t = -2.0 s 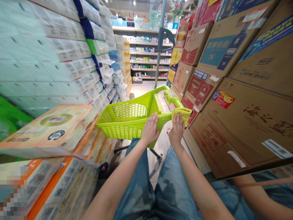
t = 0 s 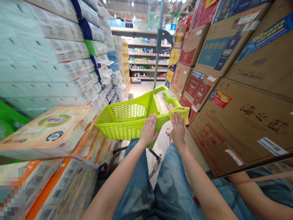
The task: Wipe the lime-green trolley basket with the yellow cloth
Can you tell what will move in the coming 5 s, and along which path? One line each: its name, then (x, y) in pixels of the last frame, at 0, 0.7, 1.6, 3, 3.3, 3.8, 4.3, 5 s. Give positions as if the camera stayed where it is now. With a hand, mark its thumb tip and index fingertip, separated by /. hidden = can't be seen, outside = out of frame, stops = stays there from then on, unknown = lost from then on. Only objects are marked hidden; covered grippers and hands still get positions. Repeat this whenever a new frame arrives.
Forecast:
yellow cloth with dark edge: (179, 114) (184, 110) (167, 119) (183, 114) (166, 119) (173, 117) (180, 114) (179, 115)
right hand: (175, 127)/(172, 115) (179, 124)/(179, 111) (165, 131)/(160, 120) (177, 127)/(177, 114) (163, 132)/(158, 121) (169, 131)/(165, 119) (174, 128)/(175, 115) (174, 128)/(174, 115)

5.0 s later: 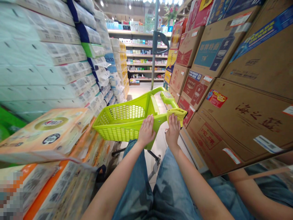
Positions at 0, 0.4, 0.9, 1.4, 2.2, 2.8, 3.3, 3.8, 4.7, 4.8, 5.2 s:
yellow cloth with dark edge: (176, 115) (165, 122) (178, 114) (166, 122) (170, 119) (163, 121) (171, 118) (181, 112) (167, 120) (163, 122) (181, 111)
right hand: (171, 129)/(171, 115) (164, 135)/(157, 125) (172, 128)/(172, 114) (165, 134)/(159, 124) (167, 132)/(163, 121) (162, 134)/(156, 123) (167, 132)/(163, 119) (176, 127)/(176, 113) (165, 133)/(160, 121) (164, 134)/(158, 124) (175, 126)/(177, 113)

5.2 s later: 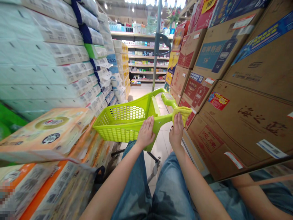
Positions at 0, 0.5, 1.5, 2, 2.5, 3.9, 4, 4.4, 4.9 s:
yellow cloth with dark edge: (182, 113) (182, 116) (171, 122) (183, 112) (180, 117) (183, 115) (180, 116) (176, 121) (166, 124)
right hand: (175, 128)/(178, 115) (176, 130)/(175, 116) (166, 135)/(163, 123) (176, 127)/(179, 113) (174, 131)/(173, 118) (177, 130)/(177, 117) (174, 130)/(176, 117) (171, 133)/(168, 122) (165, 136)/(160, 125)

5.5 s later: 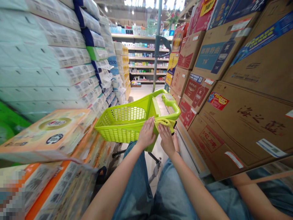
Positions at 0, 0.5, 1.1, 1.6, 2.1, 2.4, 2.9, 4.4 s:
yellow cloth with dark edge: (165, 123) (164, 123) (173, 119) (180, 114) (179, 120) (177, 120) (182, 115) (169, 119)
right hand: (165, 137)/(159, 126) (163, 136)/(158, 124) (167, 133)/(165, 120) (175, 130)/(175, 115) (174, 134)/(172, 120) (170, 133)/(170, 120) (177, 129)/(179, 116) (164, 133)/(161, 119)

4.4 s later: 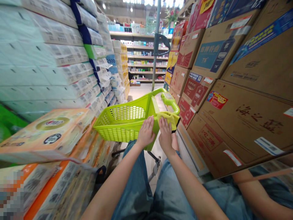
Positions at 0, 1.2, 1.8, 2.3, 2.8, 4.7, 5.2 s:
lime-green shopping trolley: (139, 120) (139, 120) (142, 121) (146, 118) (145, 118) (151, 124) (151, 124)
yellow cloth with dark edge: (168, 119) (174, 109) (174, 113) (160, 123) (146, 112) (155, 135) (155, 135)
left hand: (152, 132)/(154, 118) (153, 132)/(154, 117) (158, 121)/(157, 119) (141, 117)/(143, 123) (123, 115)/(128, 118) unknown
right hand: (163, 132)/(160, 119) (178, 119)/(168, 110) (178, 121)/(169, 114) (163, 133)/(153, 123) (146, 119)/(140, 114) unknown

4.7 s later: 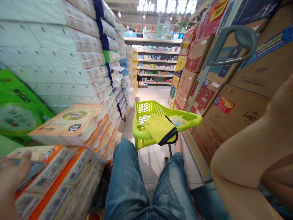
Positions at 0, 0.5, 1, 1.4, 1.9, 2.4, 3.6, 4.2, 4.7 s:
lime-green shopping trolley: (157, 122) (157, 122) (157, 122) (157, 122) (157, 120) (156, 114) (157, 118) (153, 120) (152, 121)
yellow cloth with dark edge: (161, 129) (161, 129) (161, 129) (161, 129) (155, 118) (155, 108) (164, 115) (159, 121) (164, 120)

